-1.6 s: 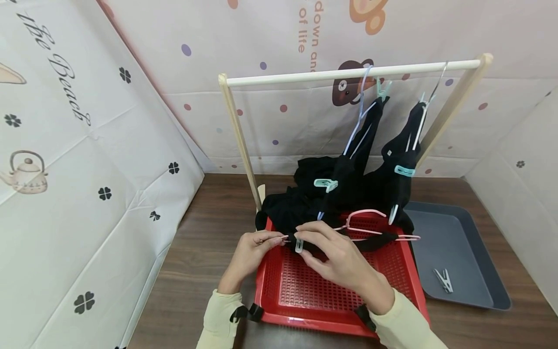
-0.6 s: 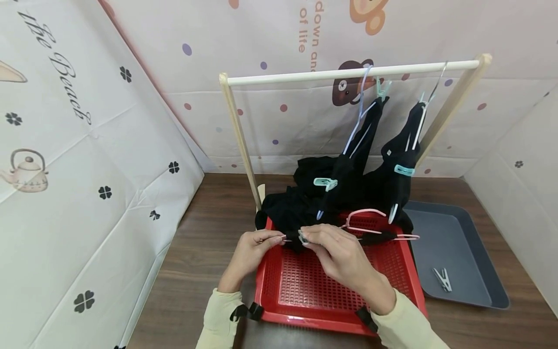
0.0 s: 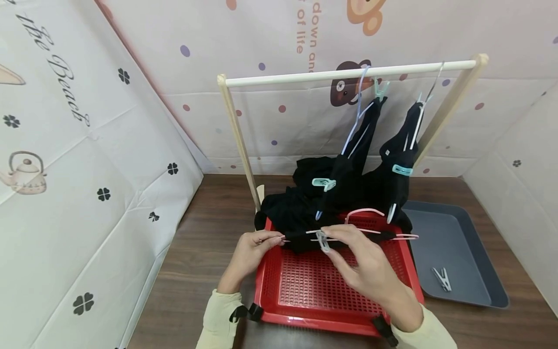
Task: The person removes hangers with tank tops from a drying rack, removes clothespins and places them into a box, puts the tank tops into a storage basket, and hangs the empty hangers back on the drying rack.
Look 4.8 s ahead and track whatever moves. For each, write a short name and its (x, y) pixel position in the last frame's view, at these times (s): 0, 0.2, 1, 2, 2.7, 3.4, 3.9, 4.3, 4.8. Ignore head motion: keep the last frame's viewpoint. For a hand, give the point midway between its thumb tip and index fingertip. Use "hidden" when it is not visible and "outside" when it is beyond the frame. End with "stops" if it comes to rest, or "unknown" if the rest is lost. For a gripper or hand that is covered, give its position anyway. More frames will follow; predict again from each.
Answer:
pale grey clothespin: (323, 241) (343, 241) (405, 234) (444, 233) (439, 251) (424, 257) (422, 264) (422, 268) (423, 275)
right hand: (329, 245) (349, 246) (412, 236) (449, 229) (444, 248) (433, 257) (431, 267) (430, 270) (433, 265)

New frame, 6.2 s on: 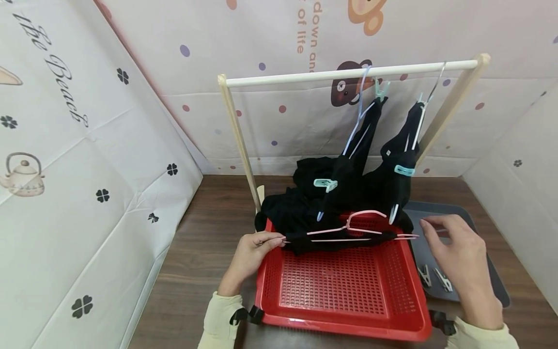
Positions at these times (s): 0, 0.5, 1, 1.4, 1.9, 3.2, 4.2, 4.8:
pink hanger: (348, 233) (348, 232) (347, 232) (348, 234) (341, 236) (361, 229) (366, 229) (347, 236)
black tank top with white print: (301, 222) (300, 221) (301, 221) (301, 221) (301, 223) (303, 230) (306, 234) (306, 234)
left hand: (284, 243) (285, 243) (285, 243) (284, 243) (293, 246) (259, 237) (266, 239) (279, 250)
right hand: (430, 224) (410, 228) (373, 235) (368, 239) (366, 242) (387, 236) (390, 233) (372, 239)

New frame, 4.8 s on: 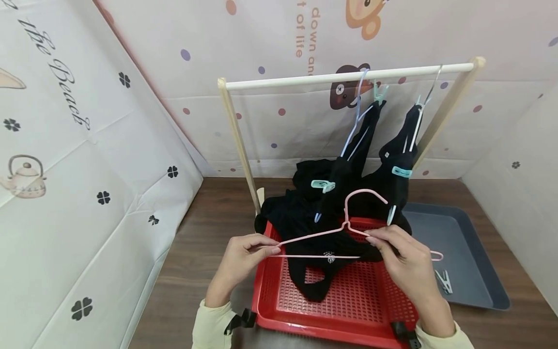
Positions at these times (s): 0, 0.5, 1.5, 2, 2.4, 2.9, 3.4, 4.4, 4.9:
pink hanger: (346, 238) (342, 238) (320, 236) (306, 239) (291, 240) (266, 228) (250, 228) (258, 195) (255, 196)
left hand: (279, 251) (278, 252) (262, 254) (249, 258) (235, 262) (209, 260) (193, 264) (231, 246) (233, 251)
right hand: (371, 240) (372, 242) (401, 244) (407, 246) (401, 249) (392, 248) (379, 249) (327, 249) (294, 227)

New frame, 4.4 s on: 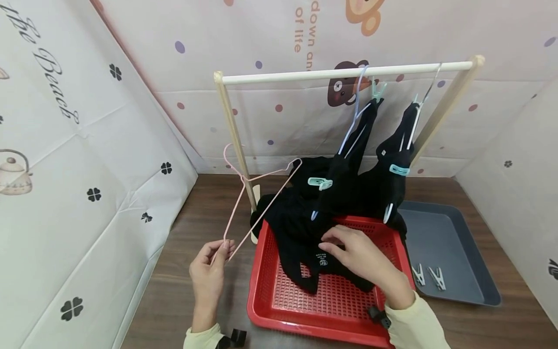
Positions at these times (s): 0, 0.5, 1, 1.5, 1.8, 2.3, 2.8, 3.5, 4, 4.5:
pink hanger: (255, 193) (251, 194) (251, 193) (259, 199) (258, 199) (260, 198) (264, 198) (267, 199) (270, 196) (275, 198)
black tank top with white print: (303, 238) (303, 238) (294, 242) (293, 242) (293, 242) (299, 241) (295, 247) stops
left hand: (226, 245) (229, 249) (228, 254) (234, 255) (234, 254) (237, 253) (240, 253) (241, 252) (242, 245) (245, 244)
right hand: (323, 247) (291, 225) (284, 212) (278, 213) (281, 212) (293, 204) (285, 218) (289, 235) (291, 228) (291, 222)

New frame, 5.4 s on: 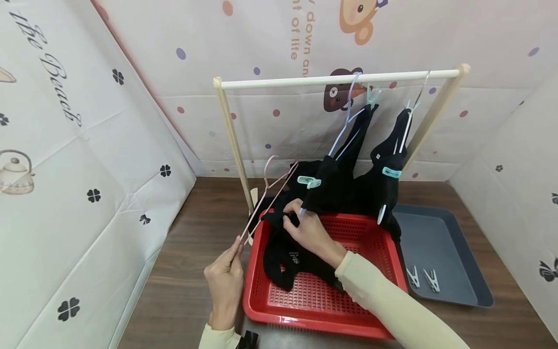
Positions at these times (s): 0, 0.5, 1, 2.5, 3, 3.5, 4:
right hand: (286, 216) (287, 214) (284, 216) (290, 259) (277, 226) (283, 211) (278, 209)

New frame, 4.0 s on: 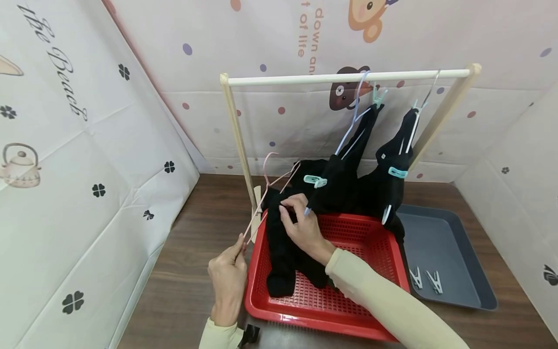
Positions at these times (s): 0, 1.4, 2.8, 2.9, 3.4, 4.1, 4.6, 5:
black tank top with white print: (287, 243) (288, 252) (285, 252) (288, 257) (301, 261) stops
right hand: (282, 208) (281, 220) (290, 252) (297, 257) (308, 258) (308, 247) (349, 239) (389, 245)

